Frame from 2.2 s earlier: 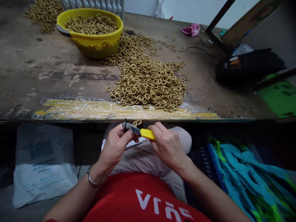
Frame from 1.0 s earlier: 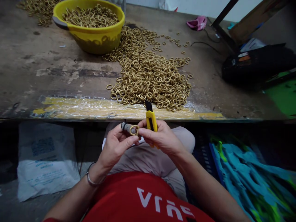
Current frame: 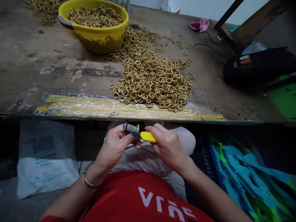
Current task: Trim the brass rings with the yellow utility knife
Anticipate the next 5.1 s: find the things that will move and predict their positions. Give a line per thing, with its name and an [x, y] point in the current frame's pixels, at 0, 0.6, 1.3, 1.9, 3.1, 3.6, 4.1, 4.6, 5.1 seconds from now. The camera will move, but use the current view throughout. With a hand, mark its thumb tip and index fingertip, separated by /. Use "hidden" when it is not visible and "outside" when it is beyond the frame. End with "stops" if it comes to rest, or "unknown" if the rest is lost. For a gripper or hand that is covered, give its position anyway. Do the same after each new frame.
yellow utility knife: [147, 136] [156, 114] [158, 110] [148, 133] [152, 110] [157, 125] [149, 138] [144, 114] [133, 103]
brass ring: [138, 128] [139, 139] hidden hidden hidden hidden hidden hidden hidden
brass ring: hidden hidden [144, 115] [137, 126] [129, 137] hidden hidden hidden hidden
brass ring: hidden hidden hidden hidden [143, 115] [141, 133] [139, 132] [132, 140] hidden
left hand: [140, 134]/[138, 135] [139, 143]/[136, 147] [144, 125]/[141, 121] [137, 131]/[136, 135] [132, 124]/[135, 129] [141, 138]/[142, 138] [140, 138]/[138, 139] [132, 140]/[132, 145] [125, 123]/[128, 129]
right hand: [156, 139]/[145, 131] [159, 117]/[156, 116] [146, 111]/[149, 115] [152, 136]/[149, 138] [146, 113]/[149, 119] [148, 130]/[150, 137] [158, 141]/[150, 139] [149, 116]/[145, 115] [141, 105]/[139, 105]

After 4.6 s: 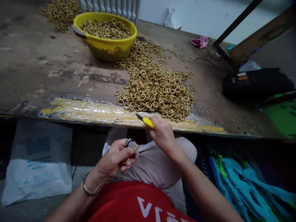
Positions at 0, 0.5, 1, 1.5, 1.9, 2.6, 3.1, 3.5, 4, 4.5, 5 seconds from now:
yellow utility knife: [148, 122] [137, 110] [110, 104] [127, 101] [134, 114] [140, 115] [137, 129] [146, 116] [106, 93] [133, 112] [139, 132]
brass ring: hidden hidden hidden [118, 110] [122, 118] [127, 121] [126, 121] [134, 137] hidden hidden hidden
brass ring: [117, 93] [117, 93] [117, 93] [117, 93] [117, 93] [117, 93] [117, 93] [117, 93] [118, 106] [119, 123] [122, 128]
left hand: [137, 150]/[135, 154] [130, 131]/[132, 136] [129, 135]/[127, 140] [121, 121]/[119, 119] [125, 121]/[122, 120] [127, 123]/[130, 126] [127, 125]/[127, 128] [134, 142]/[129, 147] [134, 141]/[132, 141] [114, 124]/[120, 125] [121, 131]/[123, 137]
right hand: [152, 124]/[148, 123] [144, 112]/[143, 113] [120, 104]/[118, 106] [114, 107]/[121, 112] [120, 113]/[127, 118] [129, 119]/[128, 121] [145, 130]/[136, 127] [149, 119]/[144, 118] [113, 91]/[112, 93] [120, 119]/[124, 117] [138, 134]/[134, 134]

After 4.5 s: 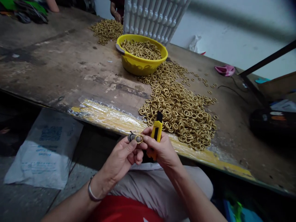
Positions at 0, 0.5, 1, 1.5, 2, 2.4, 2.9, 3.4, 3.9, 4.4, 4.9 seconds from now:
yellow utility knife: [157, 132] [158, 154] [151, 156] [139, 120] [148, 115] [154, 136] [153, 151] [149, 153] [143, 123] [154, 128] [153, 147]
brass ring: [139, 139] [142, 146] [143, 147] [136, 154] hidden hidden hidden hidden hidden hidden hidden
brass ring: hidden hidden hidden hidden hidden [145, 143] [145, 144] [145, 145] [134, 147] [123, 151] hidden
brass ring: hidden hidden hidden hidden hidden hidden hidden hidden hidden [140, 129] [140, 142]
left hand: [138, 140]/[141, 142] [143, 150]/[142, 156] [141, 151]/[139, 160] [139, 158]/[134, 163] [136, 142]/[134, 146] [142, 148]/[143, 143] [146, 149]/[143, 153] [146, 149]/[143, 153] [135, 148]/[130, 153] [131, 139]/[133, 142] [142, 146]/[143, 148]
right hand: [144, 136]/[144, 133] [156, 156]/[152, 154] [157, 156]/[151, 155] [149, 124]/[146, 124] [142, 120]/[144, 125] [145, 136]/[148, 141] [155, 153]/[155, 156] [156, 155]/[152, 155] [152, 128]/[148, 128] [142, 130]/[143, 132] [143, 144]/[144, 147]

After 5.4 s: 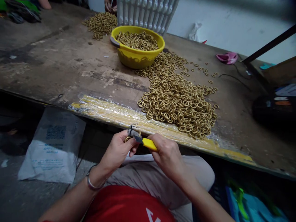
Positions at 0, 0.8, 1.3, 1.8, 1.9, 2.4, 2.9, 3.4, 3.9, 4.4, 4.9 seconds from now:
yellow utility knife: [148, 144] [135, 107] [133, 103] [147, 99] [149, 106] [169, 125] [182, 143] [170, 154] [162, 149] [173, 138] [189, 147]
brass ring: [140, 133] [132, 140] hidden hidden hidden hidden hidden hidden hidden hidden hidden
brass ring: hidden hidden hidden [139, 114] [141, 121] [150, 131] [163, 146] [162, 143] [157, 139] [159, 149] [163, 148]
left hand: [142, 137]/[138, 142] [134, 143]/[132, 147] [137, 138]/[136, 145] [133, 125]/[130, 126] [136, 123]/[134, 122] [149, 130]/[145, 134] [166, 148]/[161, 149] [161, 149]/[157, 151] [158, 145]/[154, 148] [158, 157]/[158, 159] [159, 154]/[161, 147]
right hand: [153, 145]/[147, 144] [144, 109]/[143, 109] [141, 103]/[139, 103] [137, 109]/[139, 107] [136, 116]/[140, 114] [155, 133]/[154, 131] [167, 147]/[166, 148] [169, 154]/[164, 154] [168, 151]/[163, 151] [164, 141]/[162, 151] [169, 151]/[168, 148]

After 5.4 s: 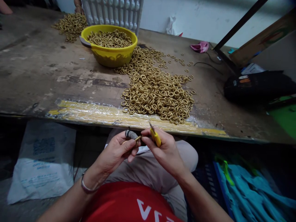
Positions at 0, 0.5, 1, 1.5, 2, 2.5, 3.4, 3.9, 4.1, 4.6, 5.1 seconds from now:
yellow utility knife: [155, 136] [145, 143] [141, 124] [118, 112] [143, 127] [141, 141] [127, 109] [116, 106] [132, 116] [139, 123] [137, 139]
brass ring: [138, 138] [138, 134] [127, 143] hidden hidden hidden hidden hidden hidden hidden hidden
brass ring: hidden hidden hidden hidden [129, 132] [131, 133] [135, 139] hidden hidden hidden hidden
brass ring: hidden hidden hidden hidden hidden hidden hidden hidden [121, 122] [126, 129] [129, 130]
left hand: [137, 140]/[138, 142] [133, 139]/[136, 138] [128, 143]/[129, 145] [123, 137]/[122, 142] [129, 135]/[134, 137] [132, 138]/[128, 148] [137, 143]/[134, 145] [130, 140]/[128, 136] [127, 134]/[121, 126] [127, 133]/[126, 131] [129, 134]/[129, 137]
right hand: [144, 139]/[142, 139] [151, 147]/[142, 143] [145, 126]/[141, 127] [126, 115]/[125, 117] [133, 129]/[133, 133] [149, 142]/[142, 141] [134, 111]/[132, 111] [121, 110]/[118, 109] [122, 118]/[123, 116] [125, 124]/[130, 125] [146, 142]/[139, 140]

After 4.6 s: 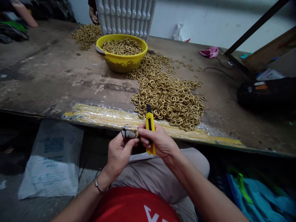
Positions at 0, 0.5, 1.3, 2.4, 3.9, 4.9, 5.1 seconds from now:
yellow utility knife: [150, 128] [147, 144] [139, 117] [157, 136] [156, 132] [148, 145] [158, 127]
brass ring: [136, 134] [139, 135] [136, 142] hidden hidden hidden hidden
brass ring: hidden hidden hidden [140, 136] [141, 139] [140, 136] [139, 143]
left hand: [137, 138]/[136, 135] [140, 139]/[139, 142] [137, 146]/[134, 148] [140, 138]/[138, 139] [143, 145]/[139, 144] [141, 141]/[136, 143] [141, 149]/[134, 152]
right hand: [138, 129]/[141, 130] [156, 148]/[149, 146] [147, 121]/[144, 120] [150, 137]/[145, 139] [142, 142]/[142, 139] [154, 146]/[148, 145] [162, 134]/[160, 135]

